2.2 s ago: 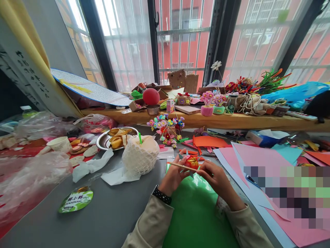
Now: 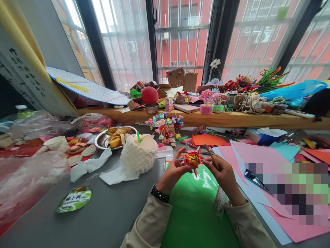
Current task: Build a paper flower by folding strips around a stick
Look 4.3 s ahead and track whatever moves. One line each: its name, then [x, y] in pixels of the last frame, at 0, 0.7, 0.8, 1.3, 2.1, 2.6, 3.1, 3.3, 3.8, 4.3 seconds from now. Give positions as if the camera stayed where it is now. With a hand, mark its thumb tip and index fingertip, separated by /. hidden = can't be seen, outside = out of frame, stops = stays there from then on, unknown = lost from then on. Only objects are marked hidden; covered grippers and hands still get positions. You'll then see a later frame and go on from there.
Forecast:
red and yellow paper flower: [192, 160] [191, 158] [191, 158] [198, 178] [198, 170] [198, 170] [197, 183] stops
thin wooden stick: [212, 157] [201, 158] [201, 157] [208, 156] [203, 158] [200, 162] [197, 160] [198, 161] [198, 162] [196, 160]
left hand: [193, 168]/[187, 148] [191, 162]/[181, 143] [192, 161]/[182, 145] [199, 170]/[203, 160] [197, 168]/[197, 164] [196, 168]/[198, 166] [198, 172]/[196, 173] [197, 173]/[195, 173] stops
right hand: [205, 162]/[203, 163] [201, 165]/[199, 175] [200, 166]/[200, 174] [203, 167]/[197, 161] [201, 165]/[199, 163] [200, 167]/[201, 167] [197, 171]/[200, 175] [197, 173]/[199, 176] stops

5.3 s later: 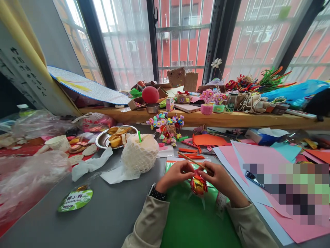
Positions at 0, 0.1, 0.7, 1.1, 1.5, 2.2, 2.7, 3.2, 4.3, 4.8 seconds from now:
red and yellow paper flower: [199, 185] [199, 185] [199, 186] [200, 170] [199, 170] [199, 172] [200, 174] [197, 171] stops
thin wooden stick: [192, 161] [192, 161] [192, 160] [207, 152] [202, 155] [199, 156] [200, 157] [201, 159] [201, 157] [202, 161]
left hand: [197, 175]/[194, 174] [197, 175]/[193, 174] [197, 175]/[193, 176] [200, 173]/[196, 160] [200, 174]/[196, 162] [201, 177]/[196, 164] [201, 176]/[197, 165] [198, 171]/[194, 160] [196, 164]/[191, 154] [204, 183]/[200, 162]
right hand: [198, 171]/[200, 175] [198, 172]/[201, 176] [198, 173]/[200, 176] [205, 162]/[205, 165] [204, 163]/[200, 159] [203, 165]/[199, 163] [204, 167]/[201, 165] [206, 167]/[201, 163] [205, 163]/[202, 159] [204, 165]/[201, 165]

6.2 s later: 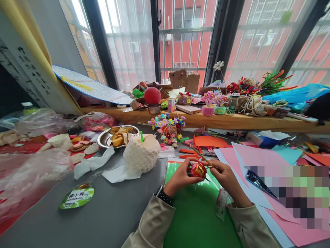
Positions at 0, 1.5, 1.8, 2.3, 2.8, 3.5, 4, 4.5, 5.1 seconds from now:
red and yellow paper flower: [198, 171] [199, 173] [198, 174] [198, 174] [198, 172] [194, 163] [194, 166] [192, 166] [191, 159]
thin wooden stick: [204, 158] [202, 157] [200, 160] [199, 161] [204, 157] [200, 159] [190, 168] [191, 172] [191, 168]
left hand: [204, 181]/[199, 163] [204, 184]/[202, 159] [203, 186]/[202, 162] [203, 183]/[200, 163] [204, 183]/[202, 159] [193, 163]/[192, 163] [194, 165]/[193, 166] [193, 164]/[191, 166] [195, 164]/[187, 154]
right hand: [211, 168]/[201, 164] [210, 170]/[199, 164] [209, 171]/[198, 167] [210, 173]/[198, 169] [206, 167]/[199, 162] [204, 164]/[204, 166] [198, 169]/[198, 170] [199, 173]/[198, 173] [200, 167]/[199, 169]

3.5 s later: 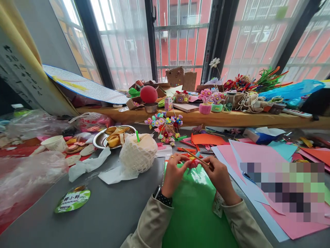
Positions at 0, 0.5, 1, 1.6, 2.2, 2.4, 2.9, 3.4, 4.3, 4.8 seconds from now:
thin wooden stick: [197, 158] [187, 166] [189, 170] [189, 167] [203, 155] [198, 159] [196, 161] [199, 162] [203, 161] [204, 161]
left hand: [191, 162]/[190, 161] [192, 163]/[190, 164] [190, 163]/[189, 164] [193, 163]/[185, 153] [196, 168]/[192, 152] [198, 170]/[194, 150] [199, 175]/[194, 158] [196, 175]/[192, 160] [199, 178]/[197, 160] [198, 175]/[195, 159]
right hand: [201, 163]/[202, 165] [195, 168]/[195, 169] [197, 171]/[195, 172] [197, 165]/[197, 168] [200, 167]/[201, 151] [200, 168]/[198, 153] [199, 170]/[195, 157] [200, 170]/[195, 157] [200, 171]/[196, 161] [201, 169]/[196, 160]

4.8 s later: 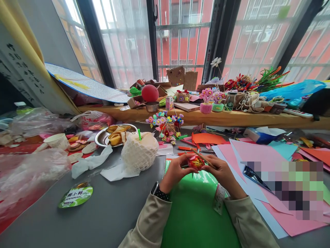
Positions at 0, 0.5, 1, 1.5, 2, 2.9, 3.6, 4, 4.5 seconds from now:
red and yellow paper flower: [196, 163] [190, 156] [189, 155] [191, 156] [195, 158] stops
thin wooden stick: [205, 159] [198, 161] [191, 164] [189, 166] [188, 165] [190, 160] [189, 160] [187, 161] [186, 160]
left hand: [199, 173]/[196, 157] [195, 166]/[189, 148] [192, 162]/[187, 148] [194, 165]/[188, 150] [194, 167]/[187, 147] [197, 167]/[190, 152] [196, 166]/[191, 153] [197, 167]/[191, 153] [196, 164]/[190, 153]

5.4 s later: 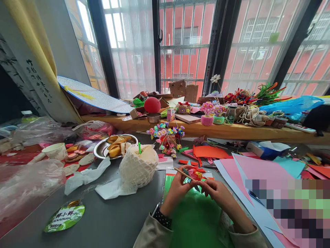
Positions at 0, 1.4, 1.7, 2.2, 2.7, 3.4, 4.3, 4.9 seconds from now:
thin wooden stick: [188, 176] [188, 181] [210, 173] [205, 166] [206, 173] [208, 171] [210, 176] [209, 177]
left hand: [198, 183]/[192, 169] [200, 188]/[193, 168] [196, 182]/[191, 167] [200, 191]/[195, 167] [200, 193]/[197, 172] [199, 186]/[194, 163] [198, 189]/[197, 168] [201, 192]/[199, 170]
right hand: [198, 183]/[202, 193] [198, 184]/[205, 190] [201, 182]/[205, 184] [201, 187]/[200, 168] [201, 189]/[200, 174] [204, 183]/[203, 168] [205, 186]/[202, 170] [203, 187]/[201, 173]

